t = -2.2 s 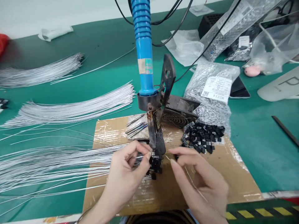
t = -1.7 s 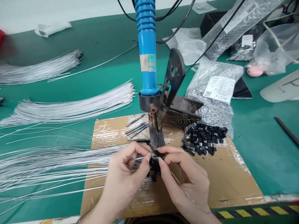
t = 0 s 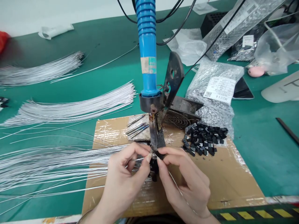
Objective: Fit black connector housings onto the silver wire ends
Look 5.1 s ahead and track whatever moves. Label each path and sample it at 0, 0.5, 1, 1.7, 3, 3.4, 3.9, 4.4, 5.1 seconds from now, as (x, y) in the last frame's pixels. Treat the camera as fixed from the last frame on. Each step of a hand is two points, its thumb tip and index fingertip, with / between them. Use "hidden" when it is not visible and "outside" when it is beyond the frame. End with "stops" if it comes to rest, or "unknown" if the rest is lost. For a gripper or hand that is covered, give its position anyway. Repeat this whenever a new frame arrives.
thin solder wire: (177, 187) (177, 187) (178, 188) (180, 185) (219, 162) (220, 163) hidden hidden hidden
small bunch of silver wires: hidden hidden hidden hidden hidden (50, 119) (53, 120) (61, 123) (49, 160)
left hand: (149, 155)/(151, 161) (150, 155)/(152, 162) (150, 157)/(153, 163) (150, 156)/(152, 162) (110, 112)/(108, 107) (97, 109)/(100, 110) (103, 110)/(104, 112) (117, 118)/(117, 111) (96, 173)/(96, 184)
right hand: (165, 161)/(162, 167) (164, 160)/(161, 167) (164, 160)/(161, 168) (165, 162)/(164, 169) (223, 151)/(204, 151) (215, 149)/(200, 151) (213, 149)/(200, 152) (210, 149)/(198, 153) (197, 165)/(186, 178)

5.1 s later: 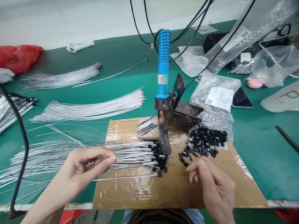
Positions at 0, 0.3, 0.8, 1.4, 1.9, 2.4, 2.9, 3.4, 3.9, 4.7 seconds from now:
thin solder wire: hidden (186, 182) (186, 181) (187, 186) (189, 178) (188, 178) (190, 176) hidden hidden hidden
small bunch of silver wires: (82, 144) (89, 154) (93, 157) (106, 165) (111, 164) stops
left hand: (113, 160)/(113, 169) (125, 167)/(124, 178) (129, 168)/(126, 185) (159, 169)/(159, 178) (158, 166)/(157, 176) (157, 164)/(158, 169) (159, 166)/(158, 177) (159, 167)/(158, 180) (157, 165)/(159, 177) (156, 165)/(158, 175)
right hand: (198, 161)/(189, 173) (164, 171)/(165, 179) (161, 172)/(167, 184) (169, 170)/(166, 182) (170, 163)/(163, 167) (164, 167)/(159, 166) (165, 168)/(161, 171) (165, 169)/(162, 175) (167, 165)/(163, 174) (168, 162)/(163, 172)

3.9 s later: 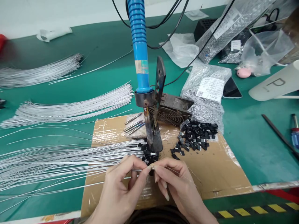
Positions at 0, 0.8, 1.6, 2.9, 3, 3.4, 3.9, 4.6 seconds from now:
thin solder wire: hidden hidden (178, 175) (178, 178) (178, 178) (206, 180) (208, 185) (189, 177)
small bunch of silver wires: (93, 173) (93, 172) (94, 171) (94, 170) (95, 170) (94, 169) (93, 169) (95, 167)
black connector housing: (177, 159) (177, 159) (177, 159) (177, 159) (177, 159) (178, 160) (181, 162) (156, 162)
left hand: (147, 167)/(149, 178) (146, 166)/(148, 176) (146, 166)/(149, 172) (147, 165)/(148, 173) (147, 165)/(148, 172) (144, 162)/(146, 166) (144, 162)/(145, 169) (152, 163)/(150, 170)
right hand: (156, 166)/(153, 175) (157, 163)/(152, 173) (154, 167)/(152, 170) (156, 165)/(151, 170) (156, 167)/(150, 169) (181, 157)/(180, 155) (179, 161)/(179, 163) (159, 160)/(155, 161)

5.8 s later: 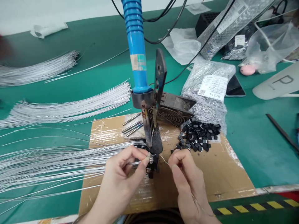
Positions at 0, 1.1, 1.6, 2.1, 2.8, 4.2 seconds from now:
thin solder wire: (182, 181) (177, 177) (178, 177) (177, 179) (174, 180) (174, 181)
small bunch of silver wires: (91, 168) (91, 161) (90, 162) (90, 162) (89, 163) (88, 165)
black connector housing: (151, 159) (148, 151) stops
left hand: (148, 158)/(148, 166) (147, 149)/(146, 155) (147, 150)/(146, 155) (146, 150)/(146, 155) (146, 150)/(146, 154) (146, 151)/(147, 157)
right hand: (174, 162)/(171, 172) (162, 161)/(167, 171) (163, 161)/(167, 171) (161, 162)/(165, 171) (160, 163)/(164, 172) (160, 162)/(161, 169)

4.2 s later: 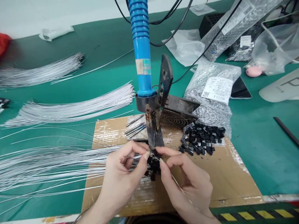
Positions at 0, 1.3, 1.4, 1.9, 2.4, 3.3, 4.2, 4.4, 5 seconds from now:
thin solder wire: (178, 185) (176, 185) (176, 185) (177, 186) (177, 185) (177, 186) (212, 177) (209, 177) (209, 177)
left hand: (149, 153)/(150, 159) (148, 154)/(149, 161) (148, 154)/(150, 161) (149, 155)/(150, 161) (149, 155)/(150, 162) (148, 155)/(150, 161) (113, 128)/(113, 120) (117, 115)/(116, 107) (106, 106)/(106, 105)
right hand: (163, 165)/(164, 172) (163, 165)/(164, 172) (163, 165)/(163, 172) (162, 164)/(162, 170) (162, 163)/(162, 170) (162, 163)/(161, 170) (193, 155)/(196, 160) (189, 155)/(193, 160) (189, 156)/(192, 160)

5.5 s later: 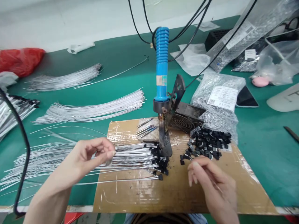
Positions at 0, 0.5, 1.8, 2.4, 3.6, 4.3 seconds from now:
thin solder wire: (216, 185) (186, 187) (190, 182) (189, 180) (189, 179) (193, 180)
small bunch of silver wires: (75, 142) (92, 156) (111, 168) stops
left hand: (115, 151)/(111, 158) (129, 168)/(124, 180) (161, 166)/(157, 178) (158, 166)/(156, 179) (158, 166)/(157, 176) (158, 163)/(157, 174)
right hand: (193, 162)/(191, 172) (162, 175)/(167, 187) (169, 167)/(159, 167) (164, 169)/(161, 171) (167, 165)/(163, 171) (170, 162)/(161, 165)

